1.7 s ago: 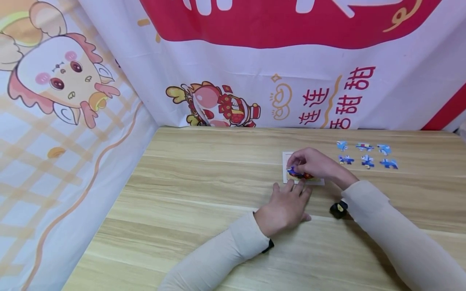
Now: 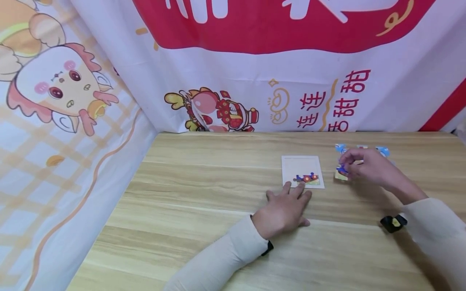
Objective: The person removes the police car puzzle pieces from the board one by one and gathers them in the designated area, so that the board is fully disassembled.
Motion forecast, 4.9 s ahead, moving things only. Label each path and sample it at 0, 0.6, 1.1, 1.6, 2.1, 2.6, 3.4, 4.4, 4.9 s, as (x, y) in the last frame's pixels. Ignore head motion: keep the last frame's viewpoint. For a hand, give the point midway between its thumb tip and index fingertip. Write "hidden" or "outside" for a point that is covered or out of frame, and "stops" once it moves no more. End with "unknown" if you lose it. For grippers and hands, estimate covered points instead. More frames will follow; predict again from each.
blue and yellow corner puzzle piece: (341, 172) (348, 178) stops
right hand: (338, 166) (344, 171) (343, 172) (345, 171) (345, 172) (333, 168) (300, 172) stops

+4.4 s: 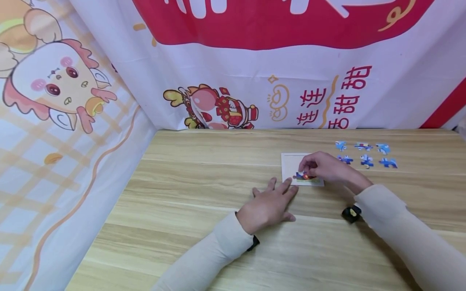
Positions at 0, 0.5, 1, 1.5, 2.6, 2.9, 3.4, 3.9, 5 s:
blue and red edge puzzle piece: (301, 176) (302, 176) (301, 176) (301, 176) (322, 167) (344, 167) (363, 172) (370, 179) (371, 178)
right hand: (299, 172) (300, 173) (299, 173) (299, 172) (318, 161) (338, 160) (357, 167) (365, 173) (368, 174)

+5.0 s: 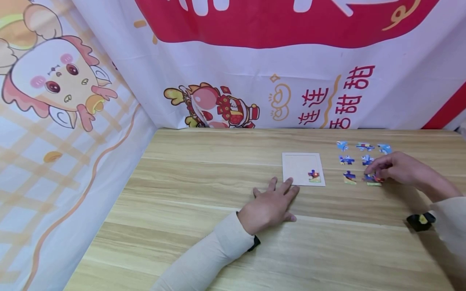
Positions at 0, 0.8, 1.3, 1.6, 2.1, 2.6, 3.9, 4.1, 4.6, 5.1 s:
right hand: (369, 174) (368, 176) (360, 171) (345, 168) (324, 169) (312, 169) (308, 171) stops

